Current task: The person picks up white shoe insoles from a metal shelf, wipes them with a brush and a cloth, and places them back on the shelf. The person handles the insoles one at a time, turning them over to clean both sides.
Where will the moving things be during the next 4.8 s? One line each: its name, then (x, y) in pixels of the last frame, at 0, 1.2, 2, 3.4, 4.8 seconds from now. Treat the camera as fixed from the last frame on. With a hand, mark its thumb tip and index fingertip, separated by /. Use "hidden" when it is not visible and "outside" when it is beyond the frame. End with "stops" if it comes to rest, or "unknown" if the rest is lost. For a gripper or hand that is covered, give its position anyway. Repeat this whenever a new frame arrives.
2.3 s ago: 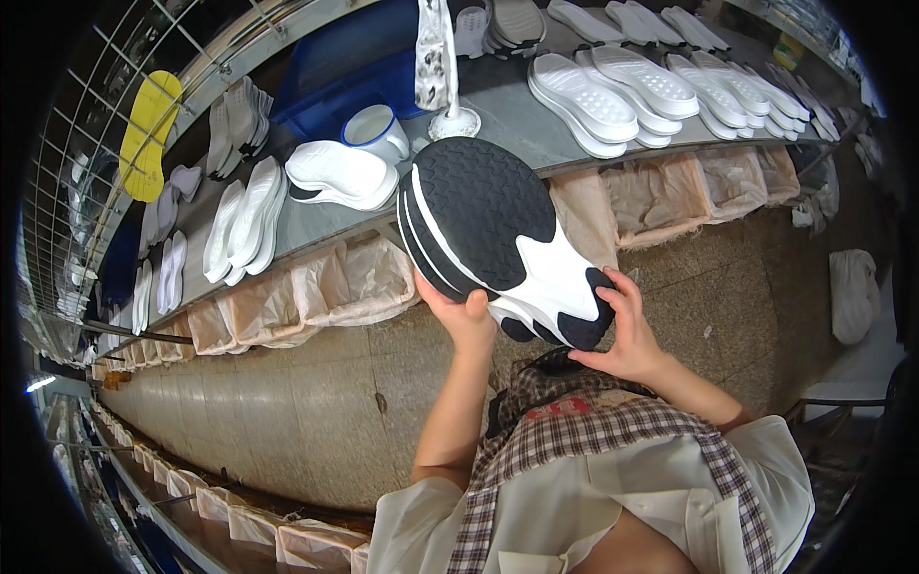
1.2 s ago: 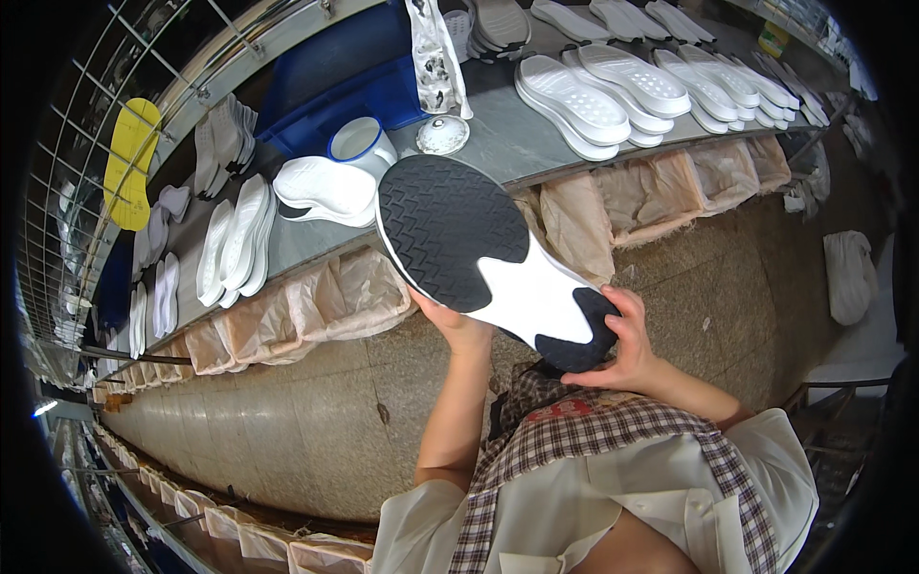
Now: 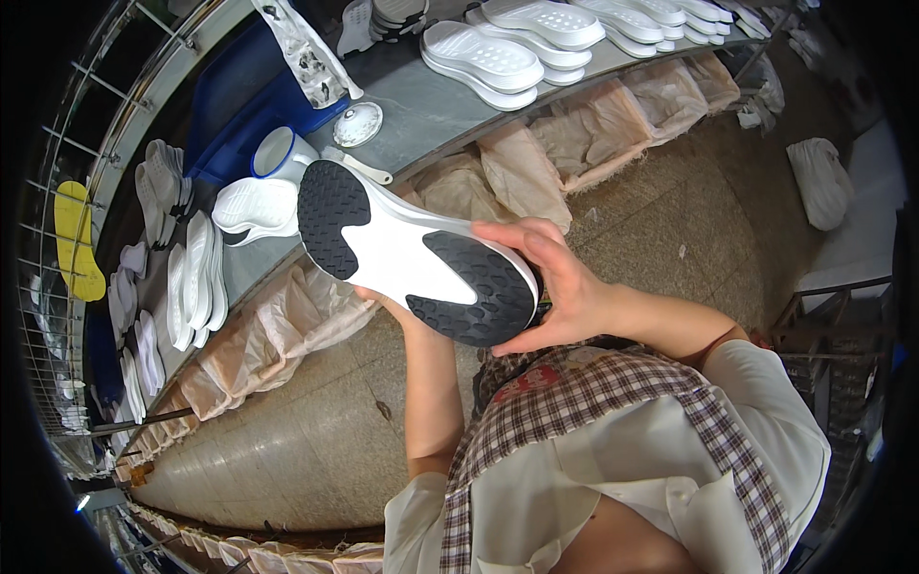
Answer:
white sole with black tread, pen-marked: (414, 255) (411, 248) (426, 232) (461, 201) (669, 124)
white sole with black tread: (428, 247) (423, 208) (420, 257) (436, 270) (647, 149)
left hand: (350, 289)/(390, 222) (375, 252)/(369, 233) (366, 249)/(365, 224) (390, 271)/(369, 254) (638, 115)/(628, 107)
right hand: (503, 346)/(518, 226) (553, 325)/(557, 331) (523, 313)/(530, 194) (587, 218)/(527, 221) (733, 165)/(701, 168)

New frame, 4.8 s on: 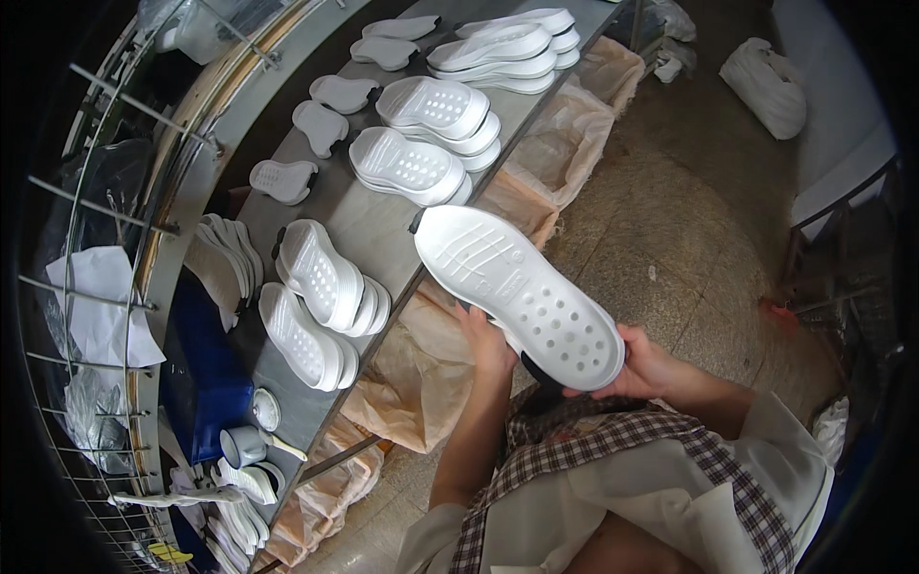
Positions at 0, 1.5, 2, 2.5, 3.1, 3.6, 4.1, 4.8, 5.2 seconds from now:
white sole with black tread, pen-marked: (517, 294) (486, 343) (484, 341) (520, 366) (520, 370) (568, 317) outside outside outside
white sole with black tread: (505, 330) (472, 387) (471, 381) (496, 403) (494, 410) (537, 349) (591, 225) (582, 208) (533, 276)
white sole with black tread: hidden hidden hidden hidden hidden (521, 365) (563, 222) (561, 214) (510, 294)
red pen: hidden hidden hidden (599, 406) (577, 458) (646, 336) hidden hidden hidden
left hand: (480, 297)/(471, 278) (437, 358)/(447, 325) (437, 349)/(447, 323) (479, 371)/(472, 337) (482, 377)/(468, 342) (521, 327)/(494, 298) (591, 249)/(553, 214) (597, 238)/(552, 215) (529, 310)/(465, 293)
right hand: (615, 318)/(570, 344) (551, 422)/(542, 406) (593, 407)/(592, 407) (548, 406)/(562, 402) (549, 444)/(562, 443) (622, 360)/(638, 345) (658, 16)/(663, 21) (634, 38)/(637, 42) (649, 281)/(652, 285)

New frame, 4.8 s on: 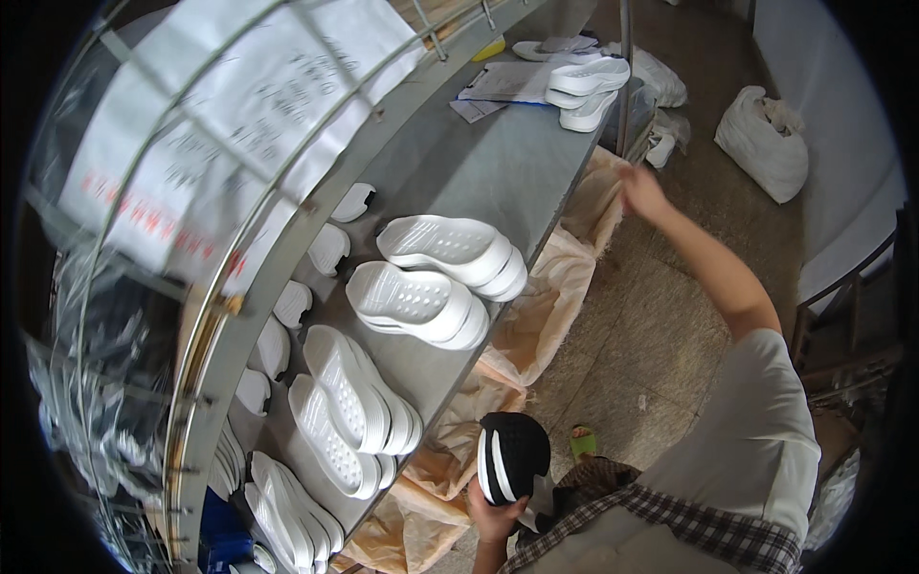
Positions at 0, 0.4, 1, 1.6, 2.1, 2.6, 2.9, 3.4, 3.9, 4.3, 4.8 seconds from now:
white sole with black tread: (520, 462) (458, 536) (488, 571) (705, 258) (617, 153) (641, 195) (649, 190) (664, 184) (674, 209) (687, 223) (677, 248)
white sole with black tread: (495, 471) (436, 549) hidden hidden hidden hidden hidden hidden hidden hidden hidden
bunch of paper slips: (567, 44) (567, 44) (567, 44) (567, 44) (567, 44) (552, 61) (549, 53) (548, 17) (551, 62) stops
left hand: (529, 496)/(485, 472) (452, 561)/(398, 545) outside/(413, 549) (687, 259)/(644, 230) (606, 148)/(558, 148) (661, 187)/(608, 215) (675, 184)/(624, 210) (691, 176)/(641, 206) (698, 212)/(653, 234) (715, 230)/(669, 260) (699, 268)/(658, 288)
right hand: (615, 183)/(620, 183) (596, 501)/(601, 500) (572, 539)/(570, 532) (714, 359)/(704, 359) (672, 109)/(667, 107) (555, 62)/(562, 65) (550, 50)/(550, 45) outside (549, 58)/(549, 55) (543, 66)/(542, 56) (557, 65)/(559, 69)

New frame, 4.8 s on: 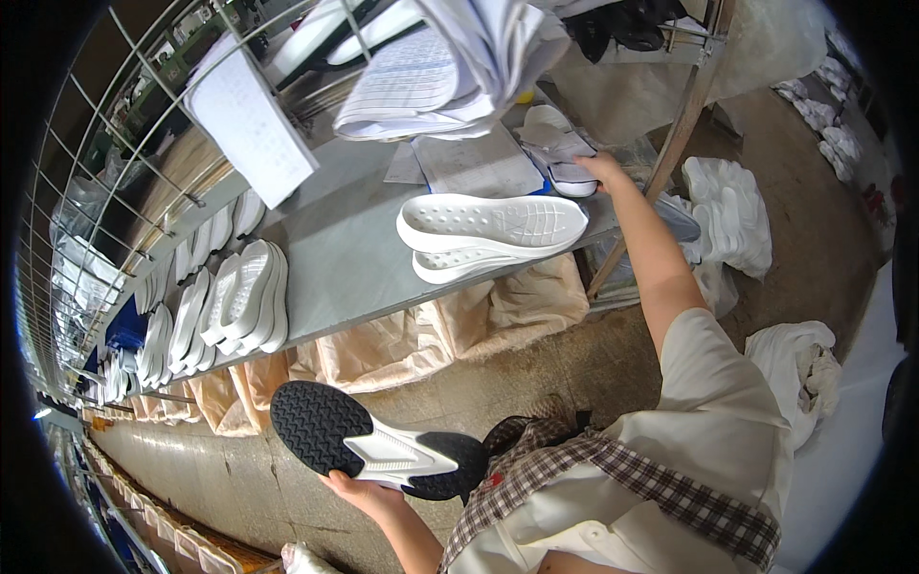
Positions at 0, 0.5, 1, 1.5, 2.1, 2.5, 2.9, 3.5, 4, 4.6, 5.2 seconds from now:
white sole with black tread: (378, 445) (377, 461) (388, 442) (396, 445) (389, 439) (382, 446) (387, 453) (382, 433) (316, 477) (256, 524) (190, 495)
white sole with black tread: hidden hidden hidden hidden hidden hidden hidden hidden hidden (263, 540) (193, 509)
bunch of paper slips: (560, 151) (563, 159) (563, 162) (546, 148) (522, 129) (522, 129) (522, 129) hidden hidden hidden hidden
white sole with dimpled top: (560, 152) (560, 152) (560, 152) (560, 152) (580, 135) (556, 142) (543, 190) (543, 190) hidden hidden hidden
left hand: (326, 472)/(321, 445) (333, 488)/(320, 467) (347, 471)/(327, 455) (352, 480)/(338, 461) (349, 469)/(335, 451) (338, 472)/(329, 452) (338, 477)/(333, 459) (328, 449)/(325, 426) (270, 501)/(275, 453) (257, 546)/(248, 539) (195, 517)/(187, 506)
right hand: (575, 156)/(583, 161) (569, 126)/(581, 138) (557, 142)/(566, 137) (528, 95)/(530, 100) (587, 119)/(588, 121) (565, 122)/(564, 118) (553, 141)/(550, 135) (532, 260)/(495, 246) (343, 455)/(329, 439) (297, 536)/(259, 505) (209, 506)/(198, 486)

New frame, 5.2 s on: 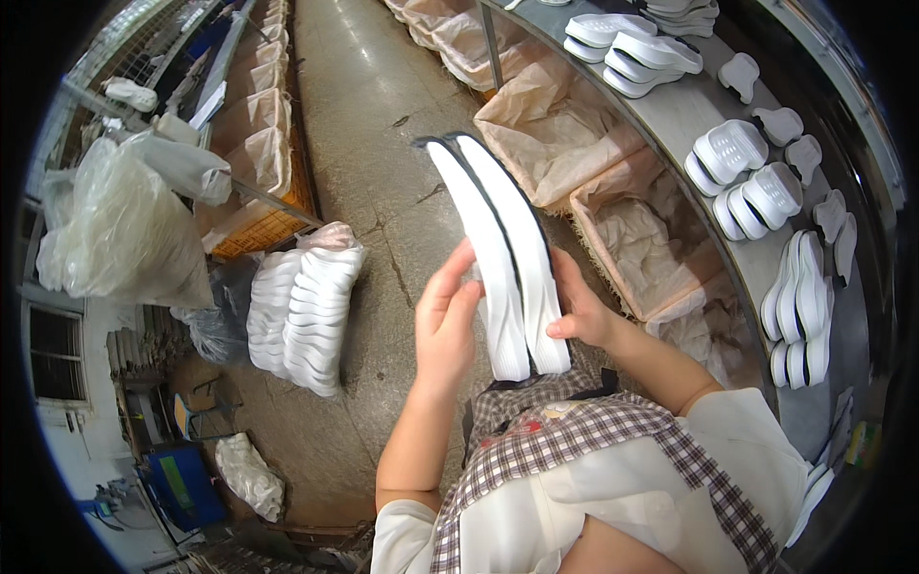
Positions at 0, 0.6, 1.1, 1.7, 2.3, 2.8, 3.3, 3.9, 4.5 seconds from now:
white sole with black tread: (517, 251) (451, 143) (422, 118) (417, 37) (435, 15) (460, 20) (480, 23) (473, 31) (434, 20)
white sole with black tread: (482, 261) (410, 135) (384, 85) (428, 11) outside outside outside (642, 20) (647, 37)
left hand: (474, 285)/(477, 245) (424, 132)/(450, 134) (404, 97)/(435, 101) (351, 24)/(401, 19) (402, 9)/(419, 4) (451, 23)/(463, 12) (458, 10)/(483, 19) (449, 22)/(473, 32) (429, 18)/(454, 20)
right hand: (548, 333)/(531, 245) (444, 131)/(444, 117) (412, 87)/(441, 78) (452, 36)/(434, 36) (448, 22)/(454, 15) (477, 26)/(506, 15) (571, 49)/(547, 22) (678, 62)/(689, 72) (689, 56)/(709, 81)

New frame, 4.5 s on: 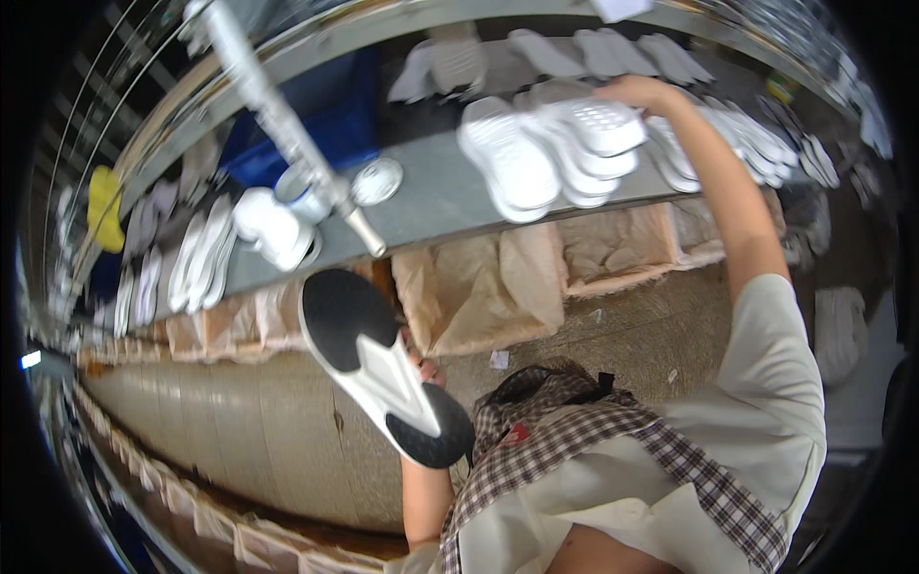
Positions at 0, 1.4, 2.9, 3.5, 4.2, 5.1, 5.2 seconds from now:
white sole with black tread: (385, 367) (334, 408) (358, 423) (321, 444) (312, 453) (300, 453) (303, 445)
small white brush: (362, 230) (299, 164) (315, 451) (256, 396) (313, 458) (375, 217) (373, 212)
left hand: (376, 373)/(397, 337) (329, 413)/(358, 389) (348, 434)/(375, 404) (311, 450)/(325, 417) (313, 464)/(328, 432) (295, 454)/(306, 428) (299, 447)/(310, 427)
right hand: (594, 93)/(602, 93) (329, 146)/(330, 145) (378, 427)/(350, 424) (349, 370)/(322, 351) (377, 430)/(356, 425) (397, 198)/(395, 202) (393, 196)/(390, 198)

